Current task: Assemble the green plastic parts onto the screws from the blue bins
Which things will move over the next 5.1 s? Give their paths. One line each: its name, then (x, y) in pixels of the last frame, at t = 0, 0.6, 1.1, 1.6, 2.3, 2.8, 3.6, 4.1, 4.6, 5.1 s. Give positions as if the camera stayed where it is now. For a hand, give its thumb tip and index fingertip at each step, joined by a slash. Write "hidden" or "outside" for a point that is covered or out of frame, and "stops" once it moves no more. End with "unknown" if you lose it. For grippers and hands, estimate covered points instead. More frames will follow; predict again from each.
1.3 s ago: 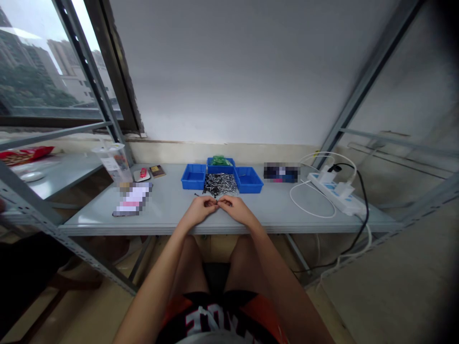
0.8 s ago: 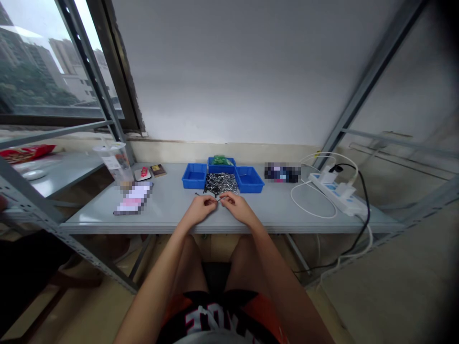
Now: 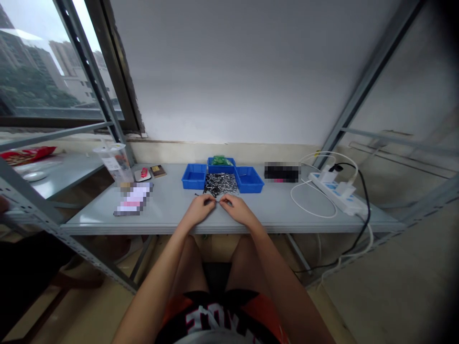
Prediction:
left hand: (214, 202)/(218, 203) (215, 202)/(217, 203) (214, 203)/(217, 204) (214, 202)/(217, 203) (214, 202)/(217, 203) (215, 202)/(217, 202) (214, 202)/(217, 202) (214, 202)/(217, 203) (208, 197)/(210, 198) (212, 205)/(216, 205)

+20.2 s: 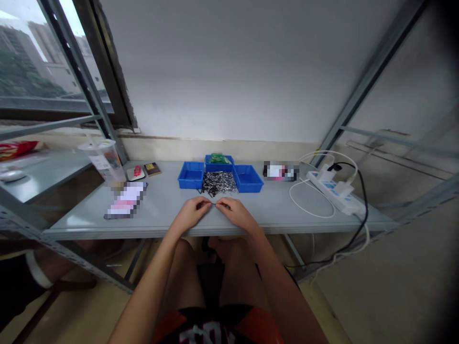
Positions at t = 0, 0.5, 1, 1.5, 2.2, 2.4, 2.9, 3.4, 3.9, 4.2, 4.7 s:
small metal screw: (214, 204) (213, 204) (214, 204) (214, 204) (214, 204) (214, 204) (212, 205) (230, 191) hidden hidden hidden
left hand: (211, 205)/(213, 206) (211, 205)/(212, 208) (211, 206)/(212, 208) (211, 207)/(213, 207) (212, 207)/(212, 208) (211, 207)/(212, 209) (211, 206)/(212, 208) (211, 204)/(212, 203) (211, 207)/(214, 207) (198, 187)/(200, 186) (197, 189)/(196, 189)
right hand: (218, 205)/(215, 209) (217, 206)/(214, 206) (218, 205)/(215, 207) (218, 205)/(215, 208) (218, 205)/(215, 209) (217, 206)/(215, 209) (217, 209)/(214, 209) (231, 191)/(229, 193) (213, 209)/(210, 211) (216, 207)/(212, 207) (216, 203)/(214, 206)

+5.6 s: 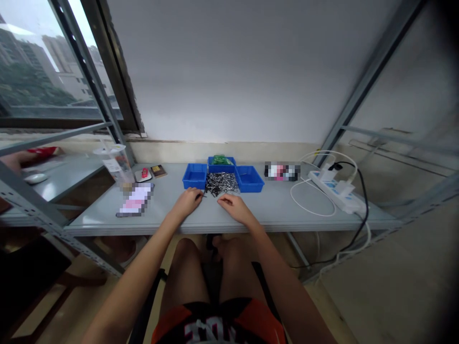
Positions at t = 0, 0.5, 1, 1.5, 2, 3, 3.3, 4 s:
small dark screw: (204, 194) (217, 202) (216, 202) (218, 201) (218, 201) (217, 202) stops
left hand: (202, 196)/(204, 197) (212, 206)/(216, 206) (213, 204)/(215, 204) (215, 203)/(217, 203) (215, 204)/(217, 204) (215, 203)/(217, 203) (215, 204)/(216, 203) (217, 210)/(217, 209)

